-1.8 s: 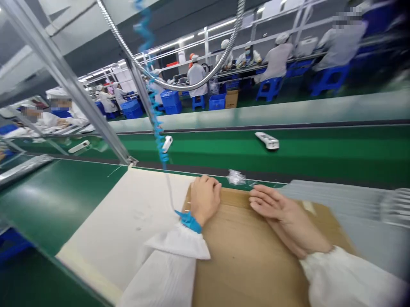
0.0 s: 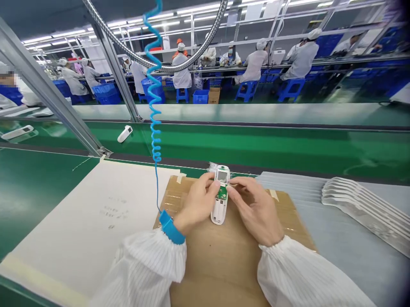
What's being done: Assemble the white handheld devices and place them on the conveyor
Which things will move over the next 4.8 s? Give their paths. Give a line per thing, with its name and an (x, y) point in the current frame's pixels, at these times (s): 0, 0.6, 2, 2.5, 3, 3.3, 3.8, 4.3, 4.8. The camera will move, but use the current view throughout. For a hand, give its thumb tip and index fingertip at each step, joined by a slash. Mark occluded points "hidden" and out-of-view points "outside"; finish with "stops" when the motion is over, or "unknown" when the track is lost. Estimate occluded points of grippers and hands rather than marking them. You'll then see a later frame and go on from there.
white handheld device body with circuit board: (220, 194) (202, 175) (203, 174) (206, 175) (222, 176) (213, 170) (246, 186) (243, 184) (237, 188)
white plastic front cover: (365, 217) (365, 217) hidden (223, 175) (245, 180) (244, 180) (248, 184) (243, 184) (239, 189)
left hand: (223, 184)/(224, 177) (205, 179)/(206, 169) (224, 184)/(220, 181) (228, 190)/(219, 178) (238, 191)/(228, 190) (207, 169)/(214, 177) (234, 194)/(238, 182) (234, 193)/(229, 183) (244, 196)/(243, 183)
right hand: (229, 187)/(226, 185) (235, 186)/(235, 194) unknown

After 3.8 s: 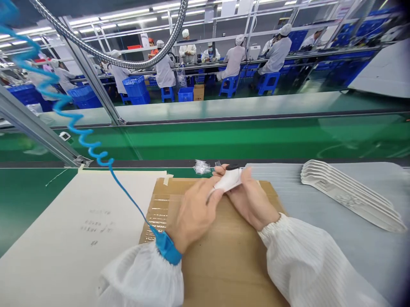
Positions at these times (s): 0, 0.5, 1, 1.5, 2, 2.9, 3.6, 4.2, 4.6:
white handheld device body with circuit board: (223, 184) (219, 183) hidden (224, 182) (208, 176) (163, 140) (115, 146) stops
white plastic front cover: (224, 182) (219, 182) (208, 191) (222, 185) (205, 177) (163, 140) (115, 146) stops
left hand: (220, 190)/(223, 177) (220, 189)/(215, 180) (229, 191)/(227, 179) (219, 194)/(217, 182) (200, 171)/(208, 199) (160, 150)/(158, 144) (176, 168)/(175, 163) (177, 168)/(175, 163) unknown
right hand: (235, 171)/(222, 171) (237, 164)/(224, 173) (221, 180)/(215, 178) (242, 166)/(233, 170) (228, 173)/(214, 170) (220, 180)/(216, 173) (216, 188)/(216, 175) stops

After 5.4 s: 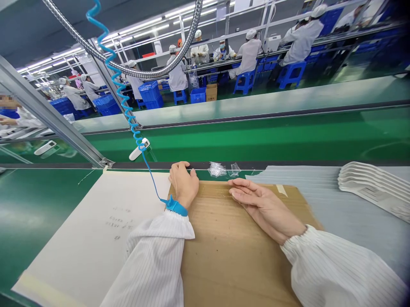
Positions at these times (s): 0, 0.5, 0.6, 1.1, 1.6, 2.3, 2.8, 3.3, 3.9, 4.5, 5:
right hand: (233, 190)/(233, 181) (233, 190)/(233, 182) (233, 189)/(232, 182) (234, 190)/(233, 182) (233, 190)/(233, 182) (233, 191)/(232, 183) (234, 189)/(233, 183) (232, 194)/(233, 184) (236, 183)/(233, 184) (235, 193)/(234, 183) (236, 200)/(236, 185)

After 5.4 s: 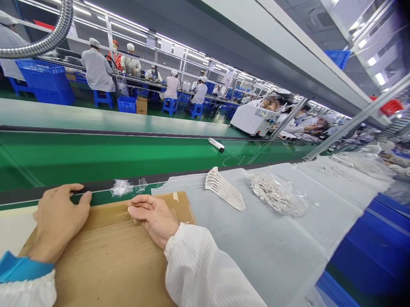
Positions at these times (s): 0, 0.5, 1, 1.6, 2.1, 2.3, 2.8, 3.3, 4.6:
left hand: (86, 189)/(82, 188) (88, 189)/(83, 188) (87, 189)/(82, 188) (74, 194)/(80, 185) (77, 194)/(81, 186) (78, 193)/(80, 186) stops
right hand: (126, 210)/(134, 202) (133, 198)/(129, 206) (129, 209)/(135, 202) (125, 218)/(133, 202) stops

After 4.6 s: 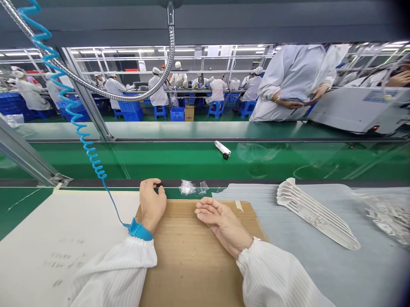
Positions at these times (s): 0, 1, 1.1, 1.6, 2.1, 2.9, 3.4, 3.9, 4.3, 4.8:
white handheld device body with circuit board: (222, 149) (222, 149) (222, 149) (194, 150) (200, 191) (150, 191) (150, 194) (149, 199) (162, 203) (189, 204)
white plastic front cover: (316, 221) (316, 221) (316, 221) (316, 221) (316, 221) (316, 221) (277, 218) (230, 214) (186, 211) (193, 207)
left hand: (159, 186)/(159, 182) (159, 187)/(160, 182) (160, 187)/(161, 182) (159, 189)/(161, 183) (197, 198)/(199, 187) (169, 189)/(174, 188) (177, 193)/(178, 192) (181, 196)/(180, 194) (191, 202)/(187, 202) (198, 210)/(196, 198)
right hand: (198, 216)/(201, 203) (201, 208)/(203, 198) (205, 190)/(206, 184) (196, 158)/(195, 158) (216, 168)/(210, 186) (206, 184)/(207, 189) unknown

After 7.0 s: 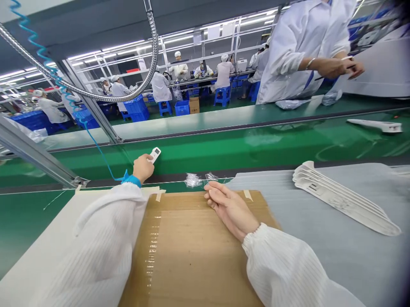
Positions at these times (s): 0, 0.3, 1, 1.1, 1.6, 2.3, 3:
right hand: (209, 189)/(209, 184) (208, 194)/(210, 184) (206, 194)/(209, 187) (206, 194)/(209, 187) (208, 194)/(210, 188) (197, 223)/(193, 213) (200, 215)/(199, 196)

